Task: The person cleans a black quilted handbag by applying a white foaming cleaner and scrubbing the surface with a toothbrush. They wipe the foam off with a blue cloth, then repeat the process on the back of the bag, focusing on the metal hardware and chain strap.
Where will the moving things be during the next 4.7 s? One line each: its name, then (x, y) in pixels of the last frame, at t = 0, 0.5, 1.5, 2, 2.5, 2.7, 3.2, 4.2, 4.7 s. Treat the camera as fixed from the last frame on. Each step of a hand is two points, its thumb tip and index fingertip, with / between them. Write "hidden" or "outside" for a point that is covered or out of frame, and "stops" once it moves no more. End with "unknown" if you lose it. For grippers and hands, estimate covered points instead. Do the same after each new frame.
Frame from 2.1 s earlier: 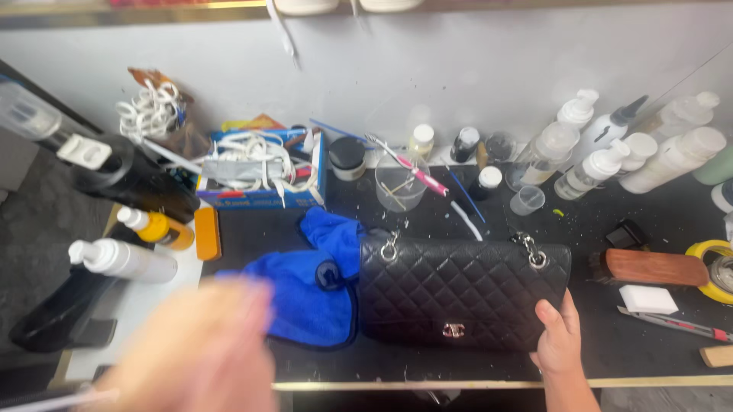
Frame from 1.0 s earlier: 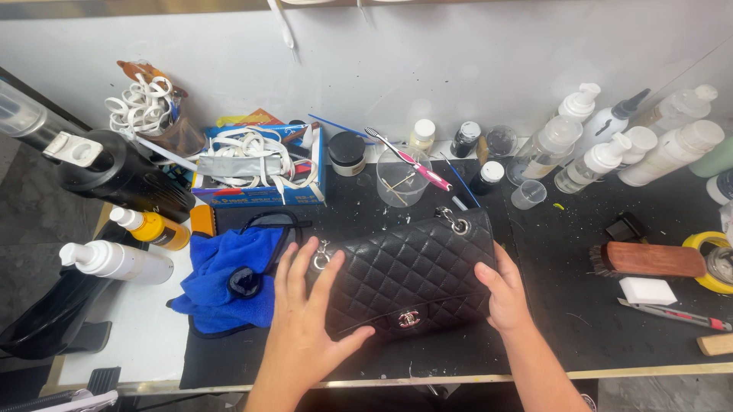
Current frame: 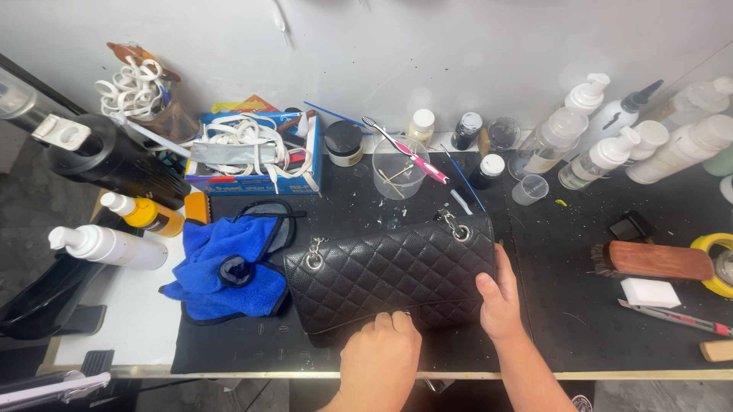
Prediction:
black quilted handbag: (393, 280) (393, 280) (394, 273) (391, 280) (390, 276) (391, 278) (390, 281) (403, 298) (398, 285)
left hand: (408, 325)/(395, 333) (396, 355)/(389, 330) (367, 302)/(360, 245) (351, 265)/(345, 252) (391, 344)/(370, 322) (392, 336)/(383, 317) (394, 331)/(394, 314) (392, 341)/(385, 333) (378, 337)/(390, 314)
right hand: (481, 276)/(479, 242) (481, 278)/(479, 240) (448, 324)/(475, 247) (459, 296)/(476, 246) (473, 279)/(481, 236) (497, 275)/(480, 236) (460, 289)/(479, 236) (472, 319)/(500, 264) (463, 301)/(480, 254)

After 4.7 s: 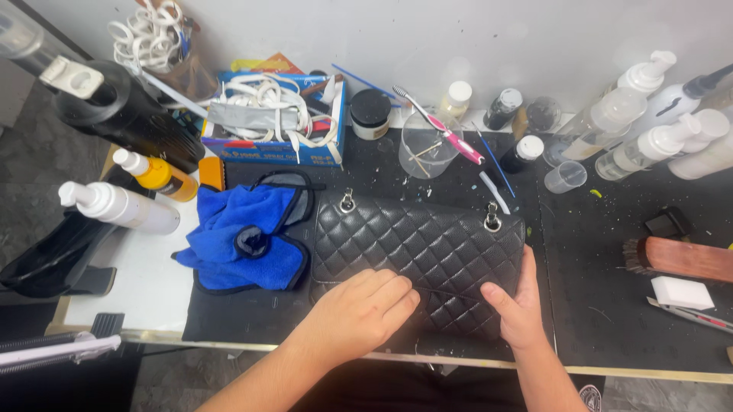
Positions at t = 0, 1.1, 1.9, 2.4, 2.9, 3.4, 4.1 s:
black quilted handbag: (418, 265) (428, 263) (558, 242) (585, 224) (635, 145) (424, 217) (410, 266)
blue and grey cloth: (246, 261) (255, 264) (368, 242) (366, 223) (373, 248) (388, 196) (388, 196)
left hand: (397, 318)/(412, 296) (249, 247)/(207, 205) (360, 217)/(353, 189) (400, 267)/(394, 241) (474, 285)/(449, 193) (405, 264)/(396, 228) (294, 235)/(292, 226)
right hand: (485, 286)/(505, 238) (509, 283)/(519, 240) (671, 308)/(639, 262) (709, 307)/(677, 254) outside/(723, 175) (581, 257)/(530, 206) (481, 254)/(475, 229)

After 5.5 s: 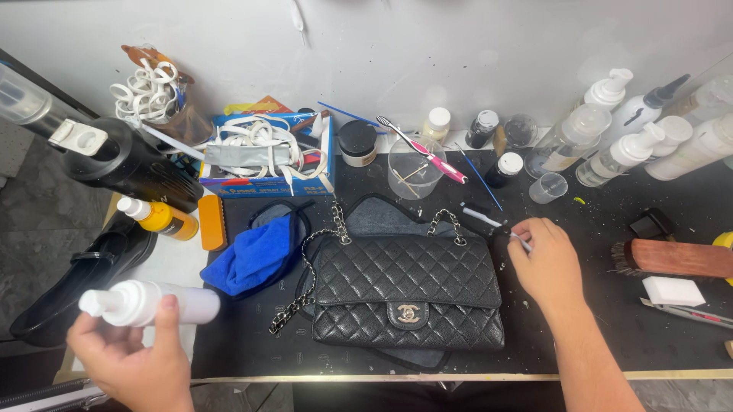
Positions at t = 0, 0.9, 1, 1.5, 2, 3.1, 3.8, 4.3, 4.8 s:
white foam pump bottle: (151, 304) (264, 291) (273, 286) (370, 262) (400, 263) (409, 268) (407, 267) (403, 264) (379, 269)
pink and white toothbrush: (424, 152) (421, 142) (455, 159) (536, 221) (543, 218) stops
thin white plastic tube: (500, 227) (542, 234) stops
left hand: (173, 299)/(110, 306) (290, 294)/(244, 252) (300, 291)/(263, 249) (406, 272)/(459, 256) (437, 279)/(484, 268) (449, 288)/(504, 274) (454, 290)/(490, 274) (447, 283)/(488, 268) (427, 289)/(463, 274)
right hand: (512, 242)/(518, 235) (449, 172)/(456, 156) (473, 193)/(480, 181) (524, 256)/(522, 245) stops

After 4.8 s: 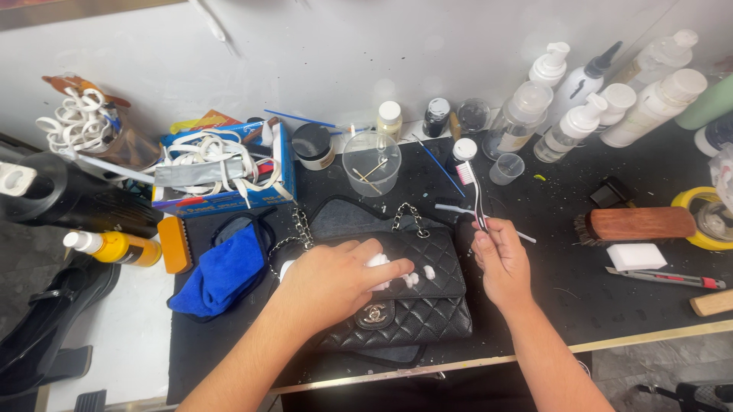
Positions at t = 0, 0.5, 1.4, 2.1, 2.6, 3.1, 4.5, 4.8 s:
black quilted handbag: (385, 290) (385, 290) (385, 290) (385, 290) (385, 290) (385, 290) (370, 287) (360, 294)
white foam pump bottle: (330, 272) (283, 285) (234, 292) (304, 253) (332, 247) (147, 270) (84, 321) (84, 321)
pink and white toothbrush: (478, 203) (478, 204) (477, 201) (479, 204) (478, 203) (473, 201) (500, 241) (485, 201)
left hand: (380, 286)/(412, 268) (325, 297)/(359, 267) (263, 304)/(286, 262) (349, 264)/(382, 243) (366, 264)/(412, 243) (219, 267)/(98, 235) (266, 313)/(279, 303) (262, 333)/(280, 310)
right hand: (480, 238)/(476, 229) (479, 239)/(475, 230) (474, 237)/(472, 228) (479, 237)/(476, 228) (479, 237)/(476, 229) (477, 237)/(471, 231) (457, 293)/(474, 276) (455, 250)/(459, 240)

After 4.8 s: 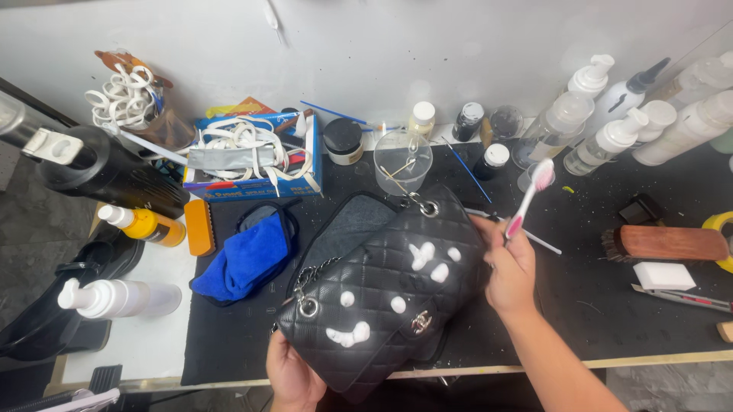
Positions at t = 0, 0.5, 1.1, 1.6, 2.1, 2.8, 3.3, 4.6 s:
black quilted handbag: (384, 292) (376, 301) (367, 290) stops
pink and white toothbrush: (523, 206) (491, 184) (441, 273) (456, 256) (459, 256) (452, 258) (440, 246) (442, 267)
left hand: (289, 323)/(306, 301) (349, 241)/(372, 226) (348, 209)/(379, 177) stops
right hand: (487, 254)/(494, 244) (472, 203)/(464, 208) (459, 304)/(453, 275) (463, 294)/(451, 277) (476, 285)/(469, 265) (466, 275)/(459, 267) (457, 272)/(449, 257) (464, 280)/(458, 268)

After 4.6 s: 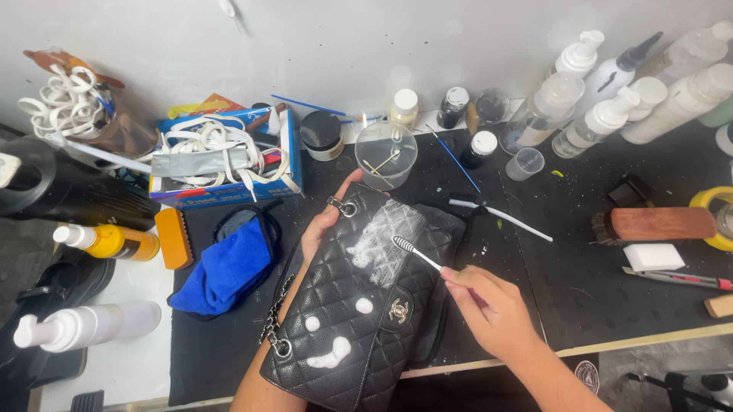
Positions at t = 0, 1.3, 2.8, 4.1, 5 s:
pink and white toothbrush: (435, 265) (432, 315) (399, 397) (381, 348) (378, 367)
right hand: (459, 278)/(452, 266) (441, 353)/(443, 355) (427, 391)/(421, 384) (404, 372)/(391, 359) (410, 366)/(413, 365)

